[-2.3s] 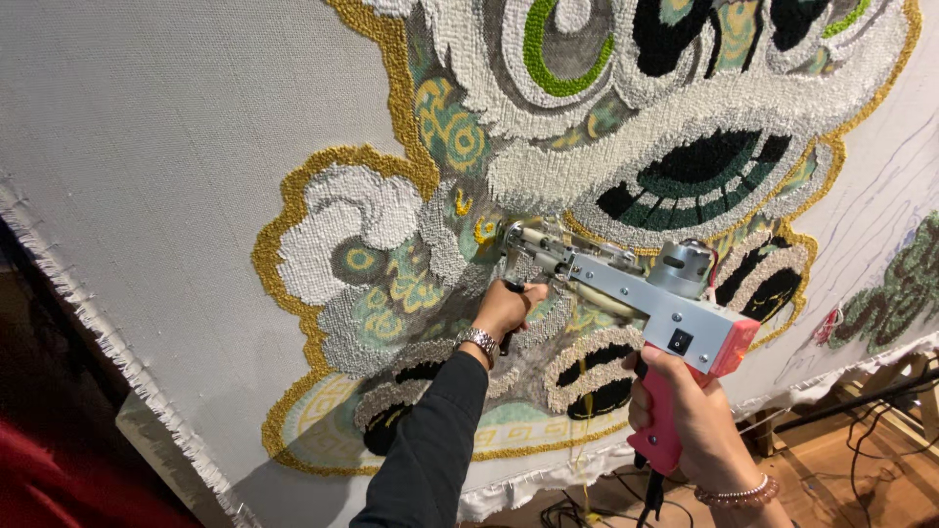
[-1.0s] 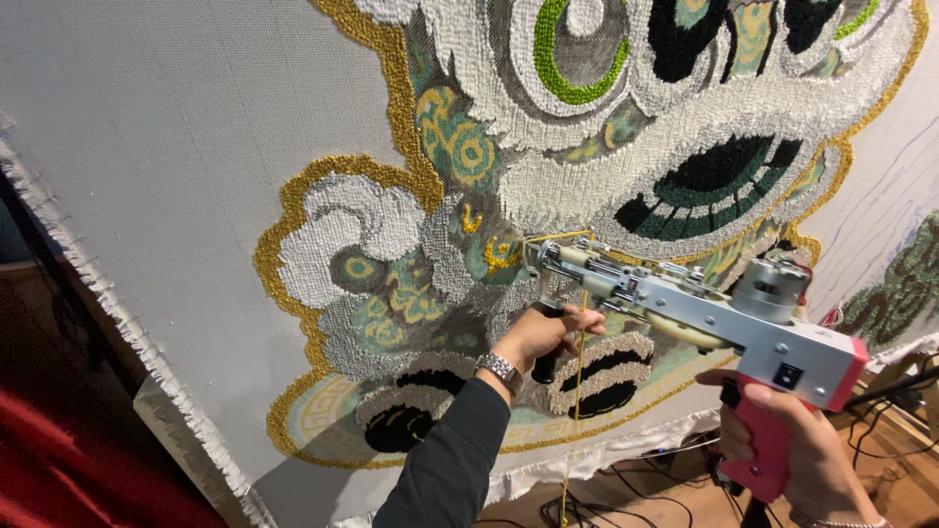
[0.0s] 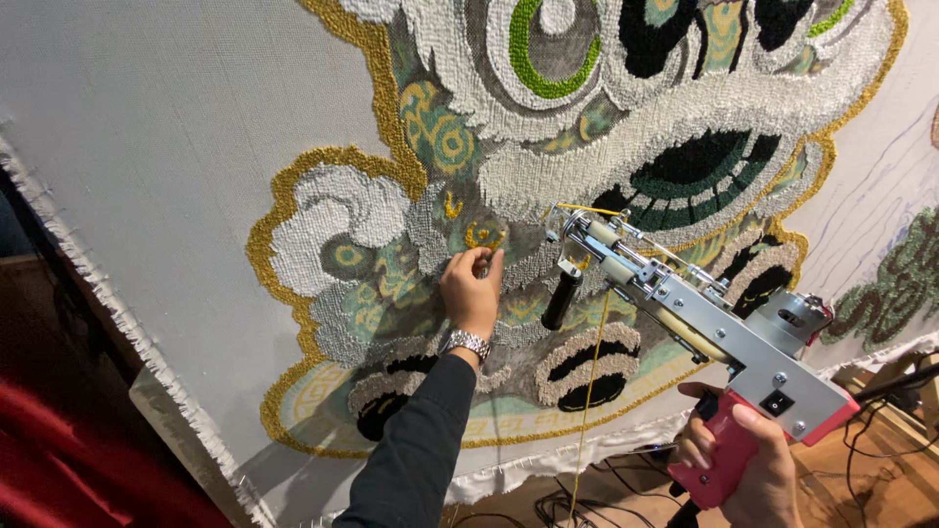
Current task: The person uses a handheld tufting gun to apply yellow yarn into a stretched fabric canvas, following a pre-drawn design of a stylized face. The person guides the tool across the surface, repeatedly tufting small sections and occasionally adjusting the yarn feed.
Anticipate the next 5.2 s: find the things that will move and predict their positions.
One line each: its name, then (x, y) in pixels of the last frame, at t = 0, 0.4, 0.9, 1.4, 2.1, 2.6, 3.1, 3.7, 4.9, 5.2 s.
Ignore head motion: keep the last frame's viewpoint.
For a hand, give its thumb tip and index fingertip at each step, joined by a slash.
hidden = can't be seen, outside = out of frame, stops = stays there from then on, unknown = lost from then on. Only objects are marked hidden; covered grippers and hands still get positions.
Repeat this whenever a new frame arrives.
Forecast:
pink and silver tufting gun: (713, 329) (711, 332) (698, 335) (693, 330) (674, 315) (653, 297) (621, 298) (633, 297) (616, 294) (615, 297)
yellow yarn strand: (590, 389) (585, 391) (564, 416) (552, 423) (522, 415) (522, 415) (507, 400) (506, 402) (535, 353) (535, 344)
left hand: (499, 252)/(488, 254) (499, 265)/(495, 267) (549, 302)/(546, 275) (572, 316)/(577, 323) (556, 319)/(557, 328) (552, 299)/(547, 315) (541, 294)/(541, 303) (547, 303)/(540, 311) (540, 274)/(541, 273) (542, 273)/(543, 272)
right hand: (745, 414)/(688, 391) (745, 417)/(687, 394) (736, 417)/(677, 401) (741, 401)/(684, 396) (715, 380)/(670, 383) (688, 360)/(647, 363) (639, 362)/(619, 358) (651, 359)/(630, 354) (631, 351)/(632, 369) (628, 355)/(633, 345)

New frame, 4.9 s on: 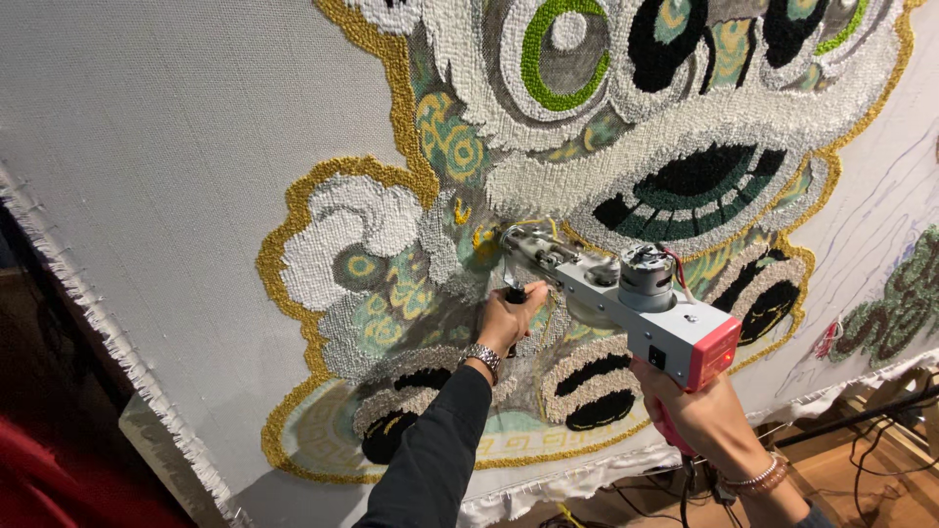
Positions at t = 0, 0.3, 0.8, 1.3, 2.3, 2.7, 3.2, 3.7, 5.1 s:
pink and silver tufting gun: (622, 308) (621, 311) (614, 311) (604, 307) (611, 292) (667, 295) (747, 331) (707, 336) (641, 287)
yellow yarn strand: (565, 367) (569, 360) (564, 359) (576, 371) (556, 378) (548, 380) (595, 413) (571, 417) (553, 389)
left hand: (545, 288)/(546, 287) (546, 287)/(547, 286) (541, 286)/(542, 278) (540, 285)/(541, 277) (532, 278)/(537, 266) (553, 294)/(561, 284) (604, 325)/(602, 333) (576, 337)/(579, 344) (559, 296)/(559, 306)
right hand: (640, 366)/(640, 384) (637, 370)/(641, 359) (632, 373)/(635, 336) (644, 375)/(668, 363) (638, 359)/(642, 327) (699, 364)/(674, 342) (805, 402)/(737, 383) (760, 411)/(703, 399) (667, 347)/(651, 346)

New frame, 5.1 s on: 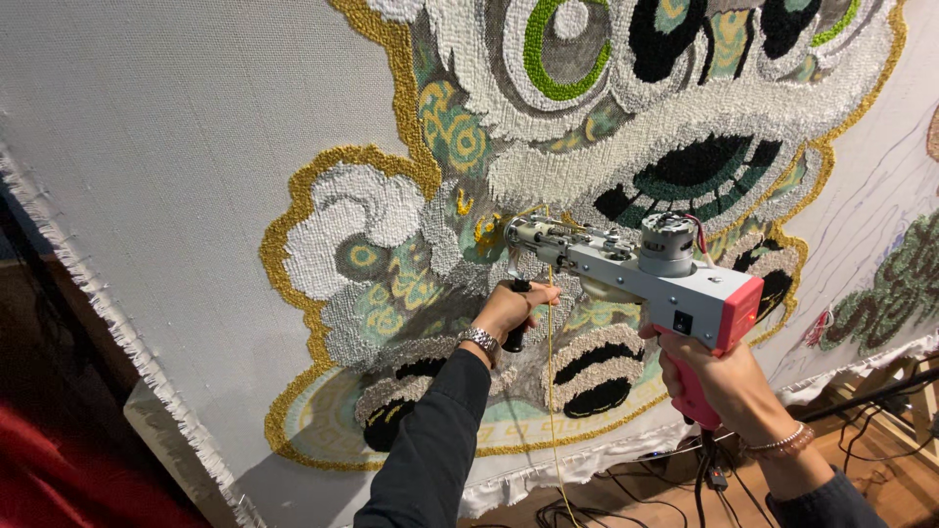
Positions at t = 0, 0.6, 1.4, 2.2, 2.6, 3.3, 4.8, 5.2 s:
pink and silver tufting gun: (637, 280) (619, 288) (612, 290) (614, 275) (623, 273) (690, 273) (558, 366) (560, 373)
yellow yarn strand: (552, 381) (548, 373) (542, 366) (605, 352) (660, 398) (621, 385) (547, 465) (539, 477)
left hand: (555, 291)/(555, 300) (545, 278)/(543, 287) (542, 274)/(538, 272) (535, 273)/(538, 268) (528, 272)/(536, 267) (587, 293)/(584, 282) (490, 409)/(488, 406) (489, 417)/(488, 417)
right hand: (664, 338)/(647, 338) (648, 349)/(657, 317) (647, 357)/(641, 320) (645, 339)/(643, 306) (646, 327)/(650, 329) (744, 336)/(692, 324) (548, 259)/(503, 225) (550, 239)/(504, 219)

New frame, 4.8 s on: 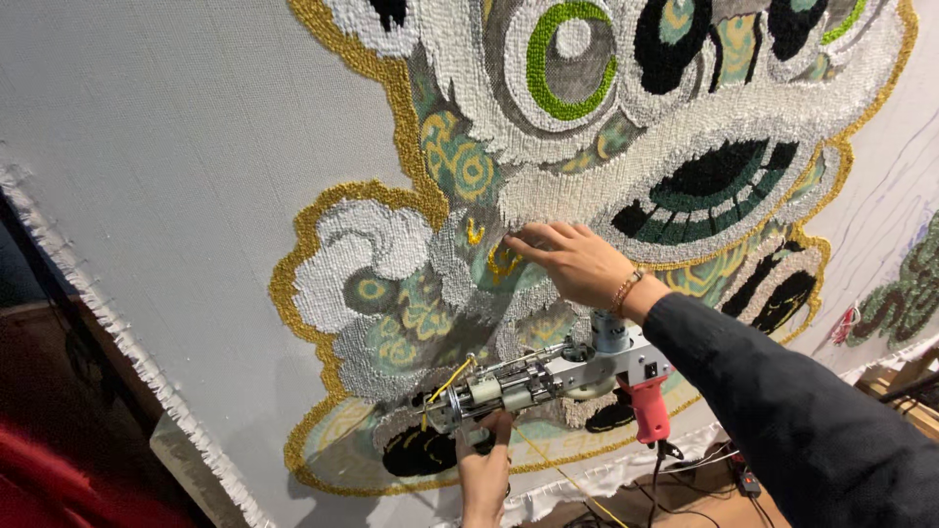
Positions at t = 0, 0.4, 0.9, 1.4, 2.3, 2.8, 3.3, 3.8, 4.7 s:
pink and silver tufting gun: (572, 375) (575, 383) (570, 364) (677, 278) (505, 296) (497, 372) (465, 394) (471, 433) (572, 354)
yellow yarn strand: (565, 477) (558, 489) (557, 477) (615, 420) (670, 445) (701, 155) (643, 168) (644, 156) outside
left hand: (505, 421)/(503, 418) (504, 429)/(504, 429) (503, 416)/(503, 414) (587, 334)/(597, 335) (453, 346)/(458, 342) (426, 401)/(427, 403) (396, 428)/(399, 429) (395, 463)/(400, 465) (487, 409)/(489, 411)
right hand: (556, 269)/(510, 238) (558, 249)/(510, 231) (630, 268)/(602, 244) (643, 473)/(611, 437) outside (735, 29)/(714, 49) (649, 40)/(646, 64) (612, 86)/(609, 88) (631, 368)/(614, 392)

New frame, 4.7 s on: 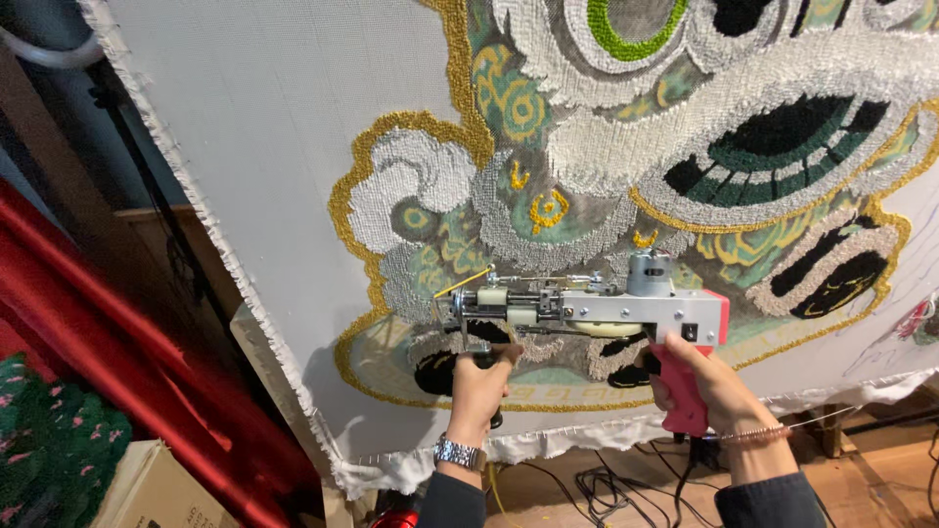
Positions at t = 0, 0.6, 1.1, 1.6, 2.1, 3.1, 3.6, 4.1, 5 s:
pink and silver tufting gun: (609, 311) (614, 300) (611, 276) (585, 264) (573, 276) (576, 269) stops
yellow yarn strand: (493, 484) (507, 408) (516, 377) (480, 390) (471, 375) (473, 378) stops
left hand: (515, 350)/(516, 353) (516, 334)/(516, 341) (518, 311)/(514, 307) (492, 297)/(488, 306) (480, 286)/(480, 296) (491, 278)/(488, 291) stops
right hand: (670, 333)/(647, 355) (669, 326)/(646, 346) (675, 307)/(653, 330) (640, 301)/(618, 325) (612, 321)/(610, 337) (606, 316)/(609, 335) (604, 315)/(607, 334) (610, 319)/(611, 336) (602, 312)/(603, 334)

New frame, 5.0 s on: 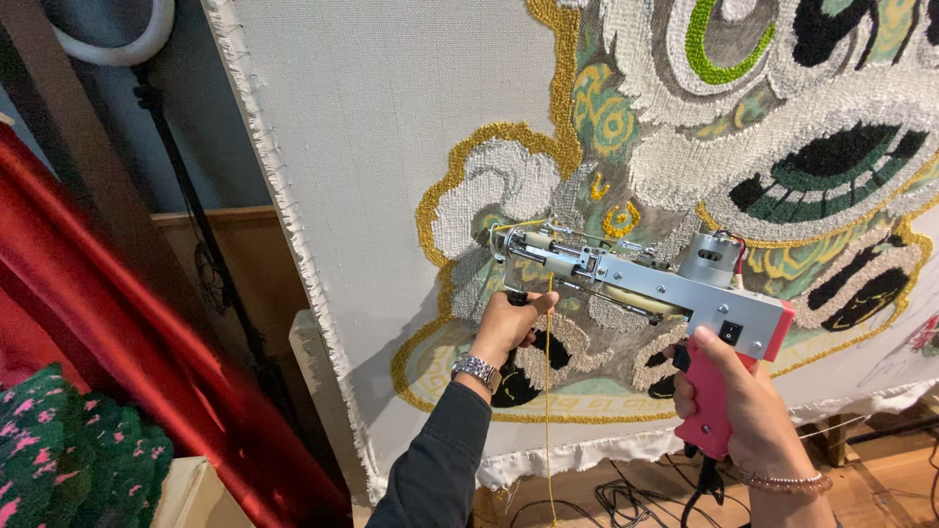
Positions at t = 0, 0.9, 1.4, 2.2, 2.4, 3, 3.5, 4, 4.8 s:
pink and silver tufting gun: (656, 287) (628, 270) (617, 270) (614, 282) (611, 275) (620, 273) (640, 271) (681, 279) (659, 284)
yellow yarn strand: (549, 403) (548, 392) (546, 387) (540, 389) (536, 388) (552, 373) (560, 396) (550, 399) (540, 404)
left hand: (556, 294)/(544, 313) (547, 279)/(547, 283) (542, 277)/(542, 284) (521, 282)/(501, 312) (517, 275)/(502, 300) (520, 272)/(506, 300) (553, 277)/(549, 270) (566, 303)/(560, 311) (556, 308)/(554, 319)
right hand: (701, 332)/(694, 353) (651, 317)/(648, 334) (634, 315)/(647, 321) (623, 334)/(647, 372) (619, 327)/(633, 351) (631, 327)/(627, 343) (669, 325)/(642, 331) (724, 335)/(680, 342) (701, 337)/(666, 350)

